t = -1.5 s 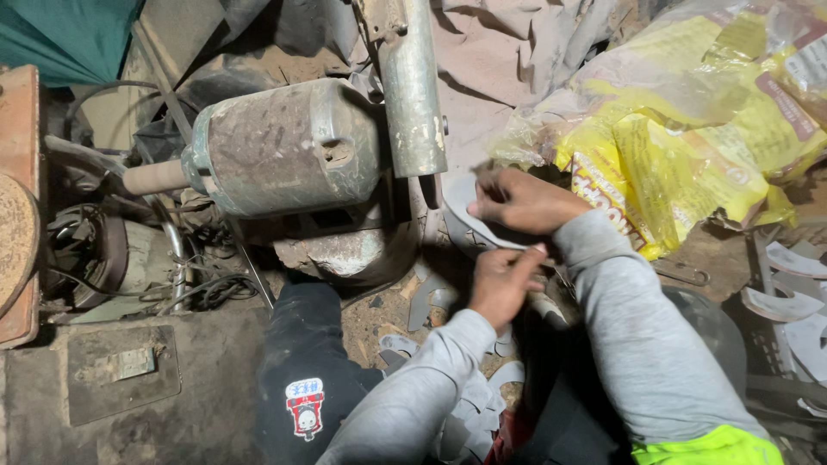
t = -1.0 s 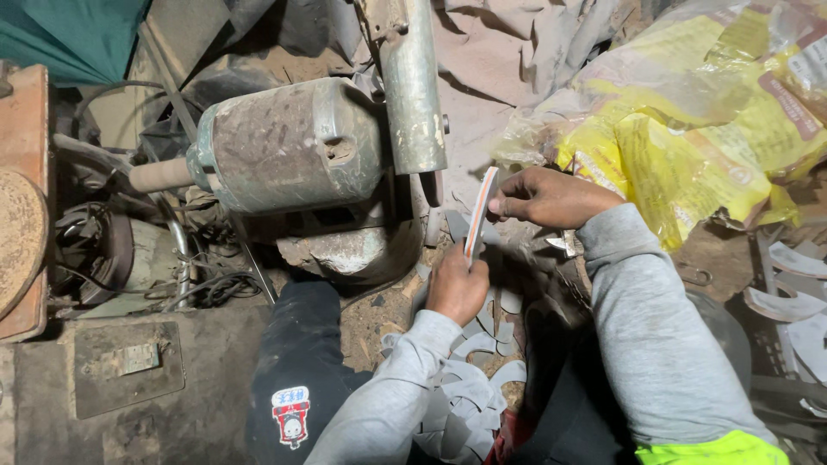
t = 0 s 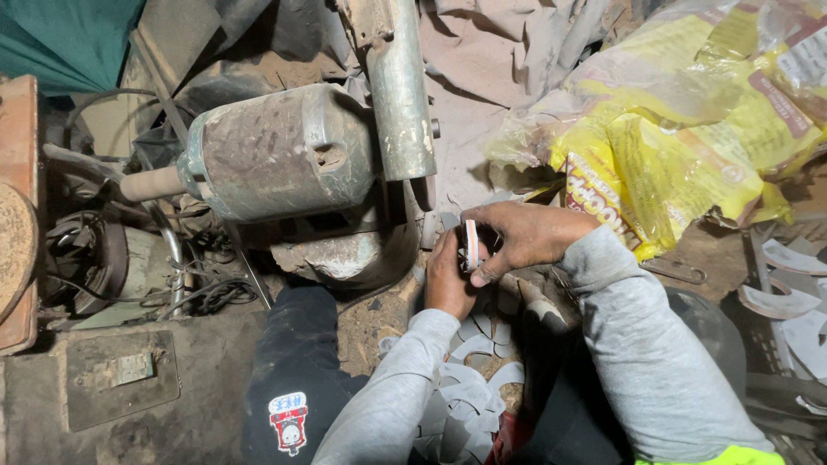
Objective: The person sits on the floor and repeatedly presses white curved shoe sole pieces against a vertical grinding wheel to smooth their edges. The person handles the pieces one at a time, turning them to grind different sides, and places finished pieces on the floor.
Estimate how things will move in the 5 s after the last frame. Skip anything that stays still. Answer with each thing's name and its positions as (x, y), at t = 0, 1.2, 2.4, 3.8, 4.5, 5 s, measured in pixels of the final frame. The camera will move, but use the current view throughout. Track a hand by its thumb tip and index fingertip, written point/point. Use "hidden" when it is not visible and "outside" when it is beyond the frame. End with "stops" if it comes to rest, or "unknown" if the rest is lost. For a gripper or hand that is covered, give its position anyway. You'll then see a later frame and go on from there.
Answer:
curved white sole piece with orange stripe: (472, 244) (459, 219) (458, 208) (457, 207) (449, 209) (451, 195)
left hand: (481, 264)/(471, 235) (544, 235)/(548, 221) (494, 243)/(495, 250) (481, 260)/(467, 234) (461, 235)/(469, 230) (474, 235)/(484, 237)
right hand: (482, 284)/(465, 227) (468, 200)/(479, 189) (457, 172)/(477, 182) (469, 213)/(466, 191) (459, 201)/(464, 182) (450, 193)/(466, 202)

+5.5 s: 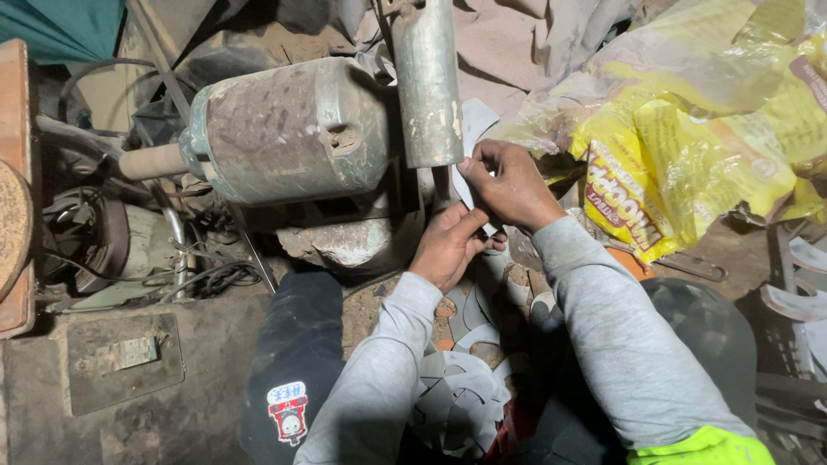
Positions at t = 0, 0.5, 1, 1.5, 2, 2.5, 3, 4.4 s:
curved white sole piece with orange stripe: (463, 178) (479, 202) (465, 186) (460, 175) (459, 178) (468, 193) (461, 183) (459, 218)
left hand: (481, 212)/(488, 217) (474, 246)/(460, 211) (472, 225)/(462, 208) (462, 215)/(462, 208) (463, 213)/(462, 205) (464, 240)/(456, 215) (463, 214)/(463, 200) (470, 272)/(467, 238)
right hand: (462, 165)/(477, 176) (479, 199)/(484, 209) (475, 193)/(469, 176) (465, 187)/(467, 162) (463, 185)/(466, 160) (471, 212)/(466, 194) (464, 183)/(468, 163) (463, 244)/(468, 224)

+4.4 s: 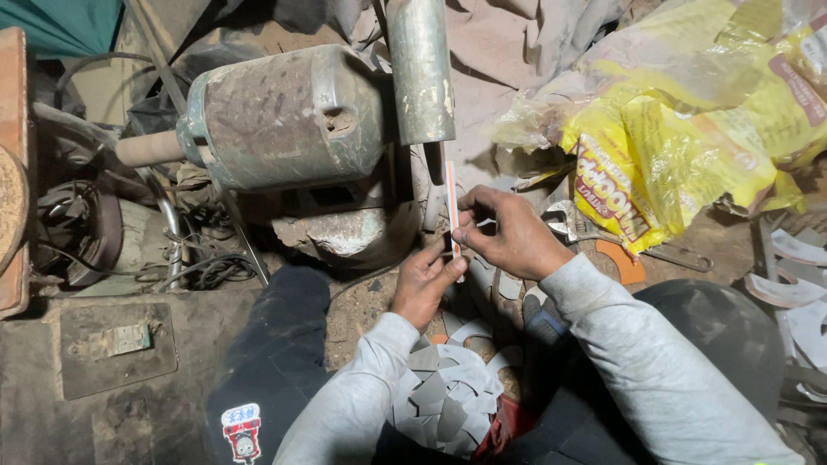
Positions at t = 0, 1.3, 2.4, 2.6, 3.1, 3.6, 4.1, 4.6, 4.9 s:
curved white sole piece with orange stripe: (452, 209) (467, 215) (479, 211) (478, 207) (453, 200) (468, 222) (460, 209) (463, 198) (451, 198)
left hand: (463, 263)/(461, 231) (458, 264)/(444, 225) (469, 255)/(446, 216) (469, 252)/(447, 214) (467, 249)/(464, 217) (447, 264)/(436, 220) (466, 262)/(451, 217) (468, 253)/(451, 213) (460, 237)/(459, 206)
right hand: (456, 234)/(462, 215) (472, 237)/(466, 198) (493, 211)/(474, 179) (490, 206)/(469, 176) (455, 195)/(458, 172) (483, 233)/(466, 199) (470, 222)/(472, 192) (473, 198)/(465, 177) (454, 185)/(456, 168)

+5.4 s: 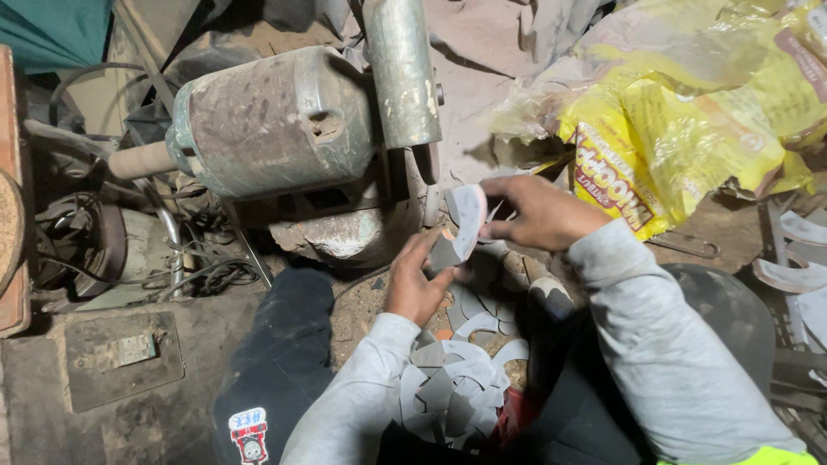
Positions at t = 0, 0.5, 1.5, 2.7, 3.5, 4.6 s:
curved white sole piece with orange stripe: (468, 225) (463, 195) (450, 181) (452, 183) (459, 172) (459, 207)
left hand: (456, 272)/(442, 228) (473, 250)/(444, 210) (463, 218)/(460, 189) (467, 221)/(463, 190) (472, 221)/(463, 187) (474, 259)/(445, 221)
right hand: (478, 234)/(469, 189) (482, 172)/(497, 155) (454, 177)/(456, 161) (455, 182)/(461, 168) (461, 180)/(467, 162) (466, 215)/(465, 202)

